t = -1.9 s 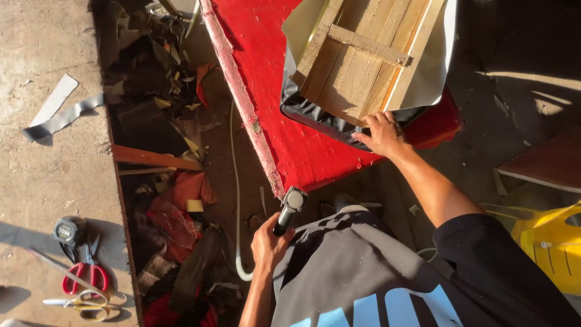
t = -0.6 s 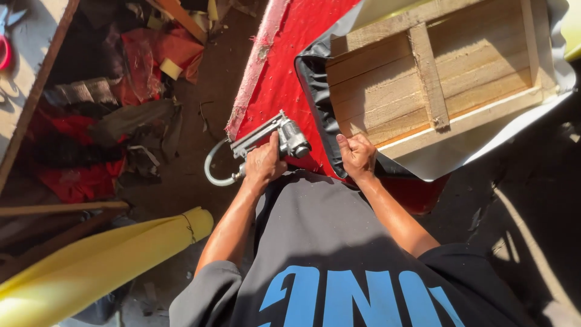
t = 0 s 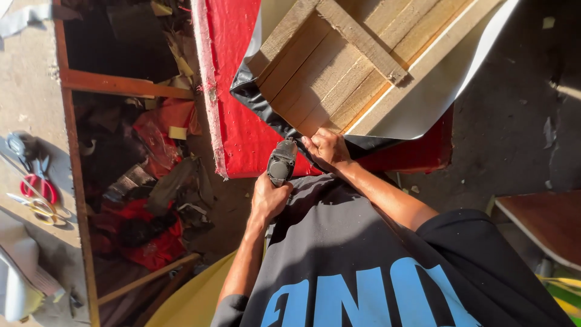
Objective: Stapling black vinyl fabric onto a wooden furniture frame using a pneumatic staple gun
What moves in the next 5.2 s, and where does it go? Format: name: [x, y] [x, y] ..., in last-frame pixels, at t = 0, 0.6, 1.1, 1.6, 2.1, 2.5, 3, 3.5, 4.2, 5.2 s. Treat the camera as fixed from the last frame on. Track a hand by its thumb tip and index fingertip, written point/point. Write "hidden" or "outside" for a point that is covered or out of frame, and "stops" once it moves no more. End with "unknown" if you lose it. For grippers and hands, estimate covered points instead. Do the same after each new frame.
pneumatic staple gun: [281, 163] [280, 177] [290, 181] [296, 178] [303, 187] [310, 181] [271, 191] [237, 168] [260, 136] [225, 112]
wooden seat frame with black vinyl cover: [361, 44] [362, 46] [360, 52] [365, 54] [366, 57] [366, 56] [354, 41] [350, 43] [363, 41] [401, 91]
left hand: [286, 191]/[285, 182] [287, 205]/[287, 199] [295, 206]/[294, 196] [302, 202]/[300, 195] [314, 207]/[309, 196] [317, 198]/[312, 188] [272, 213]/[270, 198] [237, 192]/[237, 181] [263, 165]/[261, 164] [216, 115]/[243, 133]
right hand: [304, 138]/[318, 149] [302, 153]/[316, 148] [312, 150]/[323, 151] [313, 150]/[322, 150] [314, 153]/[323, 151] [315, 151]/[323, 149] [281, 122]/[289, 111] [269, 109]/[275, 110] [274, 108]/[277, 111] [441, 175]/[454, 163]

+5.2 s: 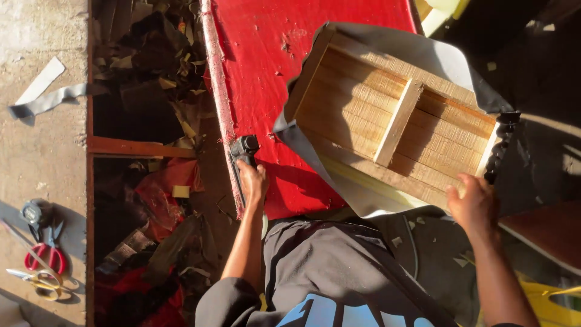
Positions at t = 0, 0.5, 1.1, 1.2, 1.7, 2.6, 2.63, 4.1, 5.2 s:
pneumatic staple gun: [243, 158] [252, 152] [255, 158] [255, 158] [255, 158] [253, 154] [253, 154] [263, 207] [259, 141]
wooden seat frame with black vinyl cover: [398, 123] [386, 127] [375, 134] [381, 132] [391, 130] [385, 128] [385, 129] [392, 134] [399, 143]
left hand: [238, 161]/[263, 175] [265, 167]/[254, 161] [288, 183]/[281, 183] [301, 196]/[291, 203] [306, 205]/[299, 209] [267, 170]/[251, 163] [270, 168]/[251, 160] [259, 230]/[255, 221] [282, 177]/[283, 177]
right hand: [451, 189]/[459, 177] [293, 163]/[302, 148] [297, 168]/[303, 146] [295, 169]/[306, 150] [320, 170]/[315, 156] [299, 182]/[316, 181] [299, 182]/[315, 181] [304, 183]/[312, 183] [298, 169]/[310, 152]

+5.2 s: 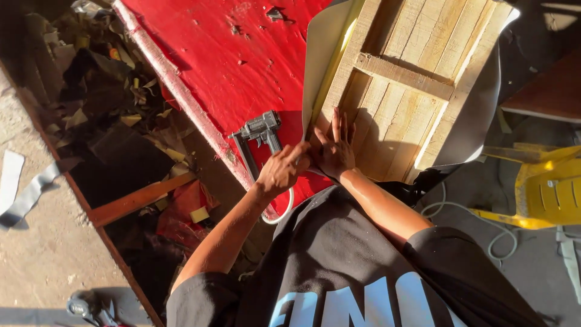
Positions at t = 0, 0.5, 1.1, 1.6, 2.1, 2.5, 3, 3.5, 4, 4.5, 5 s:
pneumatic staple gun: [259, 141] [259, 141] [259, 141] [259, 136] [265, 184] [293, 177] [288, 185] [291, 176] [293, 174] [302, 178] [318, 162]
wooden seat frame with black vinyl cover: [404, 79] [400, 78] [392, 72] [400, 72] [404, 74] [403, 75] [406, 60] [394, 65] [396, 66] [408, 58] [399, 62]
left hand: [300, 166]/[301, 165] [289, 165]/[289, 171] [308, 142]/[308, 138] [285, 140]/[257, 137] [277, 197]/[275, 203] [305, 191]/[302, 198] [298, 204]/[294, 203] [295, 192]/[289, 185] [300, 188]/[288, 183] [318, 190]/[315, 201] [331, 178]/[330, 188]
right hand: [310, 149]/[314, 127] [311, 153]/[314, 134] [315, 135]/[311, 122] [306, 142]/[319, 131] [298, 144]/[312, 138] [297, 143]/[310, 137] [290, 104]/[304, 101] [322, 152]/[345, 141] [331, 136]/[354, 143] [331, 138]/[350, 143] [327, 141]/[341, 147]

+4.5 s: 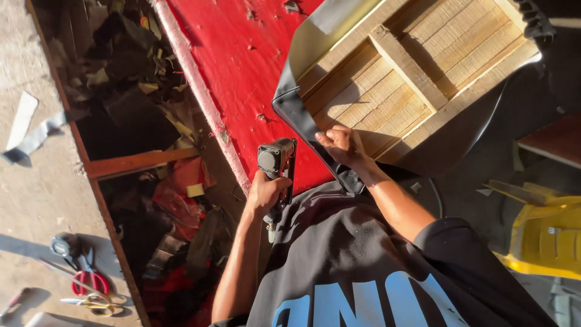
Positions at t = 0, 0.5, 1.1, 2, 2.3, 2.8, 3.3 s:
pneumatic staple gun: [277, 168] [296, 155] [318, 176] [334, 187] [285, 179] [249, 129] [254, 128]
wooden seat frame with black vinyl cover: [408, 69] [402, 73] [404, 73] [401, 74] [410, 71] [415, 78] [411, 82]
left hand: [290, 183]/[285, 193] [305, 174]/[302, 184] [323, 199]/[317, 204] [337, 205]/[328, 200] [292, 198]/[284, 191] [271, 139]/[254, 130] [313, 85]/[292, 84]
right hand: [318, 136]/[336, 145] [314, 138]/[328, 148] [317, 138]/[331, 147] [337, 159]/[346, 161] [325, 151]/[333, 141] [374, 191]/[361, 171] [429, 180]/[455, 200]

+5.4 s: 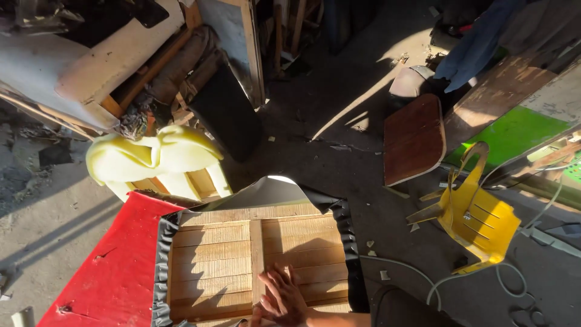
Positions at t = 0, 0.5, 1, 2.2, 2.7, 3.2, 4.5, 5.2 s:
wooden seat frame with black vinyl cover: [258, 263] [257, 263] [262, 272] [274, 244] [271, 248] [271, 283] [275, 286] [275, 286]
right hand: [260, 297]/[260, 277] [266, 313]/[272, 316] [274, 303]/[281, 312] [261, 223]/[282, 226] [269, 244]/[287, 246] outside outside [259, 314]/[281, 265]

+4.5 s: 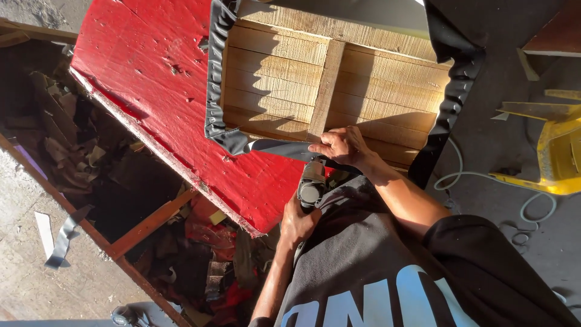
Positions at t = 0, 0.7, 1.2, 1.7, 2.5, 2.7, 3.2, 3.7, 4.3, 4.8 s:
pneumatic staple gun: [311, 186] [269, 204] [215, 196] [227, 166] stops
wooden seat frame with black vinyl cover: [327, 89] [326, 89] [326, 66] [331, 63] [333, 66] [329, 70] [334, 73] [338, 59] [332, 59] [335, 54]
left hand: [316, 211]/[313, 203] [280, 224]/[274, 219] [234, 207]/[227, 203] [260, 135]/[255, 145] [299, 156]/[307, 172] [299, 157]/[308, 175] [306, 138]/[309, 163] [304, 109]/[311, 131] [294, 98]/[305, 119] [257, 162]/[223, 162]
right hand: [310, 147]/[335, 150] [299, 105]/[344, 70] [326, 90]/[324, 44] [319, 77]/[314, 71] [301, 96]/[303, 75] [297, 98]/[299, 77] [297, 103]/[299, 86] [304, 108]/[306, 104] [307, 106]/[313, 101] [321, 79]/[343, 81]

